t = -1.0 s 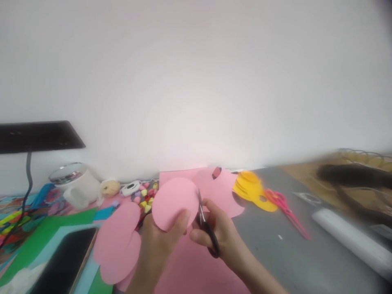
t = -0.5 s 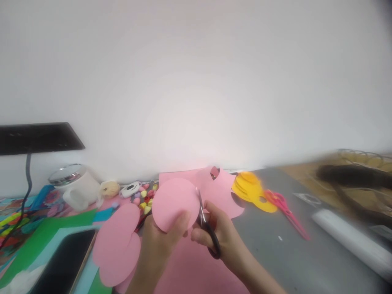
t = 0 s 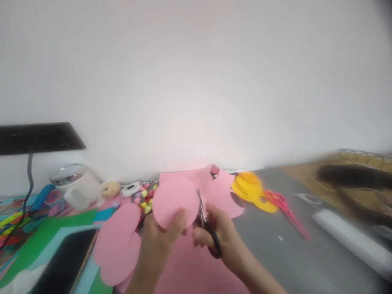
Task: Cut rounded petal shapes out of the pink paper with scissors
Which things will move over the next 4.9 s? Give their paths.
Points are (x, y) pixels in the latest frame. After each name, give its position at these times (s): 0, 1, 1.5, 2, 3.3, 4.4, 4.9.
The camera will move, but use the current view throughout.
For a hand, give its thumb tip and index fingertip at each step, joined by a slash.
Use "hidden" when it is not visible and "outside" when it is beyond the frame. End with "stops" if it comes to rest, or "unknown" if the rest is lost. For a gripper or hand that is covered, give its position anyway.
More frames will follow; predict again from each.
black-handled scissors: (205, 224) (204, 223) (207, 212) (211, 208) (214, 214) (203, 224) (203, 222)
round pink paper petal: (176, 203) (175, 202) (145, 191) (119, 234) stops
pink paper sheet with cutouts: (217, 193) (216, 194) (196, 200) (196, 200) (180, 189) (169, 198) (164, 199)
left hand: (184, 210)/(179, 233) (181, 206)/(178, 227) (154, 195)/(157, 213) (151, 203)/(145, 199) unknown
right hand: (186, 232)/(194, 224) (189, 232)/(195, 226) (194, 216)/(197, 212) (197, 205)/(201, 201) (209, 225)/(200, 217) (188, 243)/(200, 233) (190, 236)/(205, 229)

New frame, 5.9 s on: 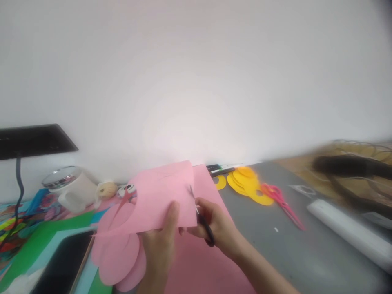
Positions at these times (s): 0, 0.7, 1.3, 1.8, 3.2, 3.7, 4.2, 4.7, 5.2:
left hand: (178, 203)/(171, 210) (179, 204)/(174, 224) (179, 203)/(175, 226) (178, 204)/(175, 224) (176, 202)/(160, 191) (178, 205)/(165, 194) (177, 204)/(167, 201) stops
right hand: (181, 232)/(189, 221) (183, 229)/(183, 220) (180, 231)/(192, 225) (184, 230)/(193, 227) (186, 230)/(194, 226) (185, 229)/(195, 229) (186, 229)/(192, 230) (180, 227)/(190, 222) (183, 230)/(192, 225)

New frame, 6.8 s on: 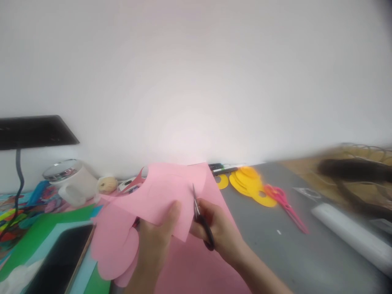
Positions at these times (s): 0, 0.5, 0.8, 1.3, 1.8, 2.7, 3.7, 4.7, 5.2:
left hand: (176, 200)/(151, 182) (176, 198)/(148, 181) (177, 198)/(150, 179) (176, 198)/(150, 179) (175, 199)/(156, 182) (175, 202)/(153, 182) (172, 202)/(157, 181) (172, 205)/(167, 186) (171, 206)/(164, 182)
right hand: (180, 229)/(192, 221) (183, 227)/(192, 223) (187, 228)/(195, 225) (189, 227)/(195, 227) (187, 227)/(195, 224) (189, 225)/(196, 224) (188, 227)/(193, 225) stops

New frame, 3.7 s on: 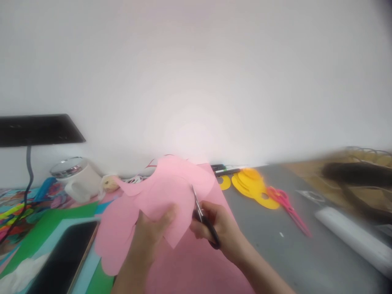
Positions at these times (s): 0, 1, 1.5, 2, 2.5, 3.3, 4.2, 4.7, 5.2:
pink paper sheet with cutouts: (175, 191) (175, 194) (175, 193) (174, 193) (175, 192) (175, 194) (183, 189) (184, 184) (181, 186)
left hand: (176, 200)/(161, 179) (176, 203)/(170, 185) (176, 204)/(168, 181) (174, 203)/(170, 182) (175, 207)/(167, 182) (170, 209)/(160, 178) (180, 254)/(186, 221) (179, 194)/(181, 198) (173, 197)/(167, 196)
right hand: (191, 225)/(196, 223) (192, 228)/(202, 222) (192, 228)/(196, 224) (193, 229)/(199, 229) (191, 231)/(207, 229) (192, 233)/(202, 232) (191, 225)/(199, 233) (188, 226)/(185, 217) (186, 222)/(184, 226)

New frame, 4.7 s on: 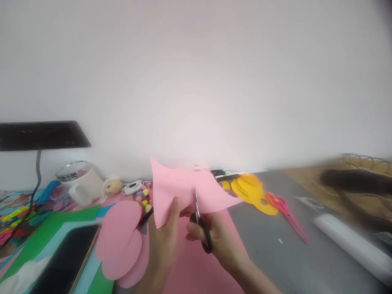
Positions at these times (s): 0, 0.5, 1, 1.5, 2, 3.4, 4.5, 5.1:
left hand: (181, 198)/(183, 202) (175, 201)/(169, 200) (177, 202)/(173, 204) (180, 205)/(172, 199) unknown
right hand: (189, 228)/(187, 220) (187, 225)/(185, 229) (188, 225)/(186, 219) (189, 225)/(186, 221) (185, 232)/(186, 233) (191, 232)/(195, 230) stops

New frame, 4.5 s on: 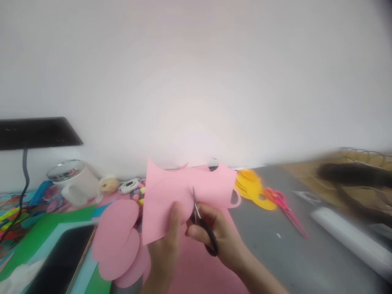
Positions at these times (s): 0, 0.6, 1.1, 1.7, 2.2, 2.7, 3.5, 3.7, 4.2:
left hand: (174, 201)/(161, 194) (173, 201)/(159, 192) (172, 201)/(163, 198) (174, 203)/(166, 202) (171, 205)/(165, 206) (180, 205)/(168, 201) (180, 206)/(165, 197) (181, 203)/(168, 198) (179, 204)/(167, 203)

